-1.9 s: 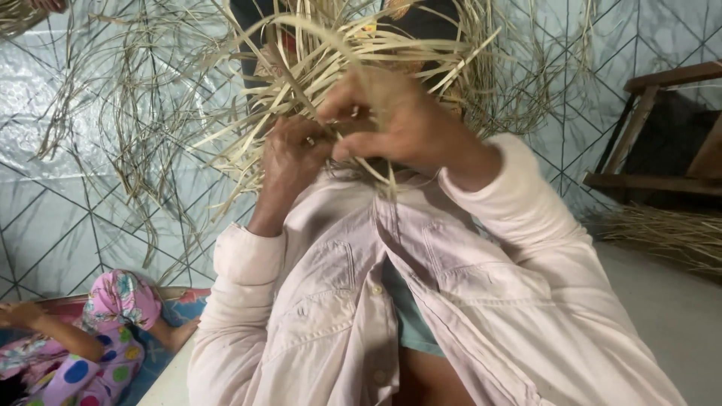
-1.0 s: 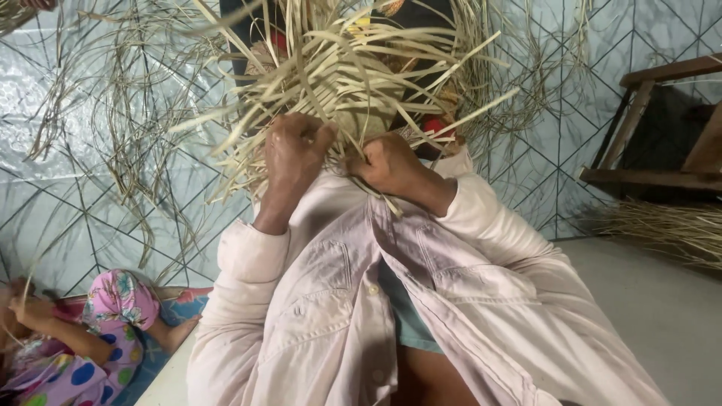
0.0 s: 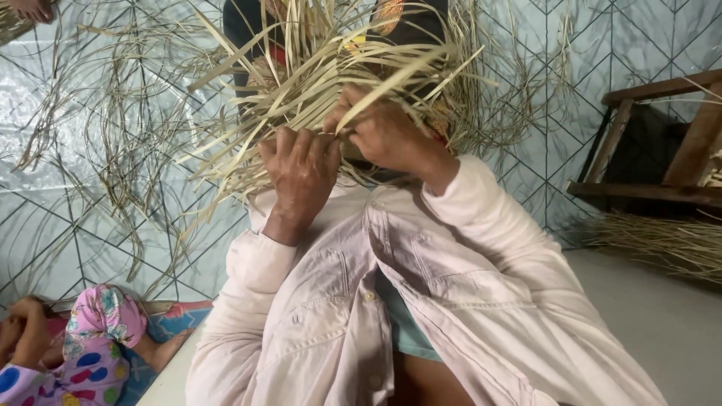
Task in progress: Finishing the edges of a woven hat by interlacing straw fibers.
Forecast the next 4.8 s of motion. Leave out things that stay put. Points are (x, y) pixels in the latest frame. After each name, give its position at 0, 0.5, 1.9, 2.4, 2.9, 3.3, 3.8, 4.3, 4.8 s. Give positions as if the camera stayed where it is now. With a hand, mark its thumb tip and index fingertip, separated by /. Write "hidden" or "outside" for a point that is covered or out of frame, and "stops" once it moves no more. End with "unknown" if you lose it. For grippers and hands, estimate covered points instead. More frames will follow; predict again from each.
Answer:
partly woven straw hat: (336, 118) (331, 113) (332, 106) (334, 106) (332, 104) (341, 102) (334, 101) (322, 100) (329, 105)
left hand: (335, 134)/(331, 134) (330, 128)/(324, 132) (314, 145)/(314, 142) (297, 146)/(301, 150) (310, 146)/(318, 134) (312, 147)/(321, 146) (302, 139)/(302, 140) (300, 121)/(297, 121) (305, 123)/(304, 123)
right hand: (337, 126)/(333, 130) (335, 126)/(340, 119) (330, 127)/(335, 123) (326, 152)/(351, 151) (336, 141)/(346, 148) (314, 107)/(316, 112) (318, 115)/(317, 104) (329, 116)/(333, 102) (300, 94)/(294, 89)

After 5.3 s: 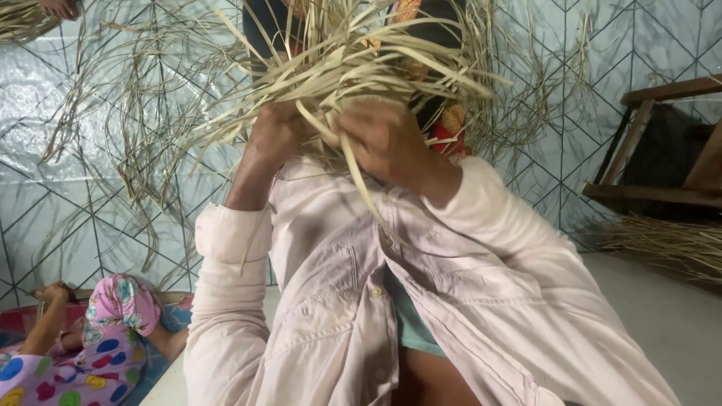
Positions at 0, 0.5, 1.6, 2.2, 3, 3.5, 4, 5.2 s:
partly woven straw hat: (341, 92) (345, 102) (349, 102) (349, 100) (353, 103) (351, 98) (350, 102) (341, 110)
left hand: (315, 125)/(321, 125) (325, 122)/(326, 117) (334, 125)/(323, 131) (325, 129)/(322, 132) (337, 116)/(323, 112) (320, 111)/(316, 107) (270, 95)/(255, 88) (327, 131)/(325, 130)
right hand: (334, 132)/(333, 127) (386, 164)/(373, 153) (345, 132)/(379, 147) (346, 118)/(358, 113) (551, 267)/(547, 267) (349, 152)/(347, 134) (343, 153)/(351, 150) (321, 105)/(336, 110)

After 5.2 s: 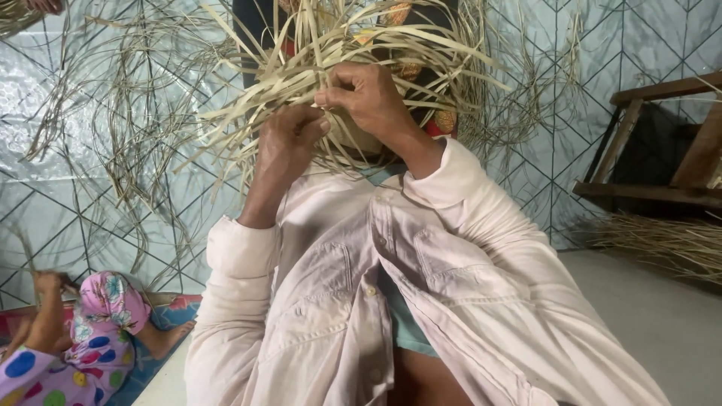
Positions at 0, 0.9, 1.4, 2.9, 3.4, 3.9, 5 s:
partly woven straw hat: (338, 104) (339, 101) (333, 100) (359, 96) (344, 102) (332, 101) (340, 104)
left hand: (324, 126)/(321, 125) (325, 130)/(316, 133) (328, 134)/(321, 144) (336, 123)/(328, 124) (293, 168)/(279, 174) (303, 119)/(297, 108) (295, 136)/(299, 130)
right hand: (318, 99)/(333, 104) (339, 135)/(338, 130) (339, 119)/(335, 119) (323, 192)/(337, 199) (374, 125)/(364, 115) (338, 98)/(333, 95) (355, 124)/(355, 117)

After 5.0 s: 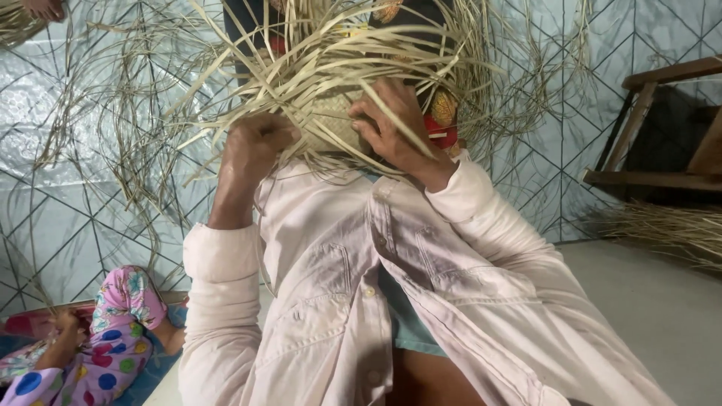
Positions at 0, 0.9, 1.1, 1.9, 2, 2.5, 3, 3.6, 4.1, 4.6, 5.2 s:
left hand: (293, 135)/(296, 130) (309, 132)/(301, 132) (304, 132)/(300, 134) (309, 127)/(300, 118) (310, 130)/(303, 123) (312, 132)/(309, 121) (324, 136)/(320, 129) (311, 125)/(311, 121) (310, 128)/(310, 126) (311, 125)/(312, 129) (321, 128)/(310, 135)
right hand: (352, 122)/(351, 114) (301, 110)/(310, 112) (291, 117)/(297, 113) (311, 147)/(320, 145) (310, 152)/(313, 147) (335, 142)/(340, 136) (315, 121)/(325, 143) (332, 105)/(327, 103) (304, 100)/(307, 98) (330, 161)/(331, 156) (331, 139)/(352, 154)

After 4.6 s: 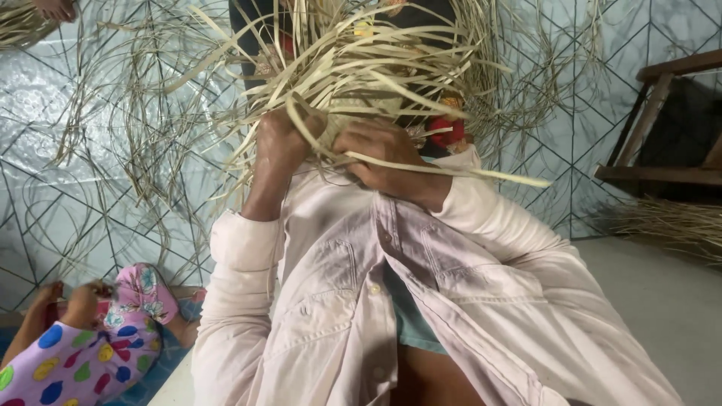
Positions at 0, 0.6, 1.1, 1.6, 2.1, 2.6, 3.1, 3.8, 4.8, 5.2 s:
partly woven straw hat: (347, 99) (346, 99) (347, 99) (342, 98) (346, 93) (344, 98) (347, 107) (336, 105) (325, 104) (326, 108)
left hand: (319, 122)/(320, 127) (329, 126)/(318, 133) (332, 127)/(325, 130) (328, 119)/(322, 135) (314, 111)/(311, 121) (326, 112)/(321, 109) (333, 129)/(335, 124) (286, 101)/(280, 108) (317, 132)/(313, 136) (305, 132)/(306, 135)
right hand: (338, 159)/(339, 154) (339, 137)/(360, 151) (325, 96)/(325, 112) (348, 107)/(355, 107) (335, 127)/(358, 126) (445, 149)/(446, 145) (362, 214)/(359, 178) (344, 153)/(355, 148) (342, 108)/(334, 116) (330, 110)/(330, 106)

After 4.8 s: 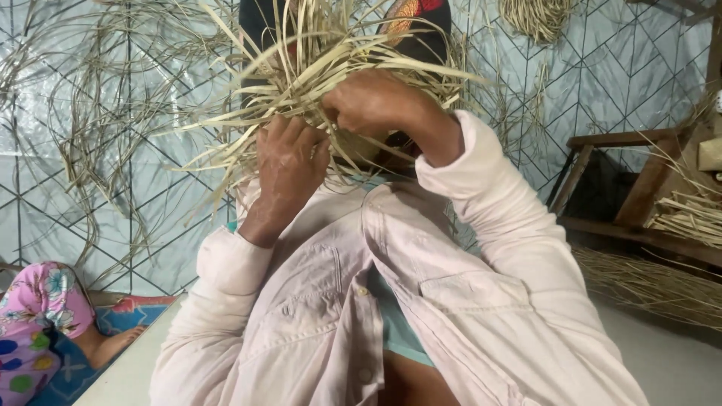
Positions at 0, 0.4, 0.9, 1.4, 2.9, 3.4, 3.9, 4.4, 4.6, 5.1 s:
partly woven straw hat: (336, 111) (337, 114) (354, 115) (340, 115) (347, 107) (352, 107) (344, 110) (348, 109) (347, 106) (348, 114)
left hand: (326, 136)/(322, 139) (314, 134)/(314, 137) (325, 136)/(321, 135) (346, 208)/(359, 196) (316, 133)/(319, 131) (317, 135)/(311, 139) (321, 136)/(317, 137) (311, 131)/(312, 135) (307, 134)/(308, 134) (325, 130)/(318, 135)
right hand: (351, 118)/(340, 124) (340, 117)/(340, 114) (288, 338)/(270, 313) (359, 108)/(352, 105) (324, 99)/(325, 107) (337, 112)/(349, 104) (325, 118)/(325, 113) (330, 149)/(343, 155) (345, 163)/(354, 164) (352, 158)/(376, 163)

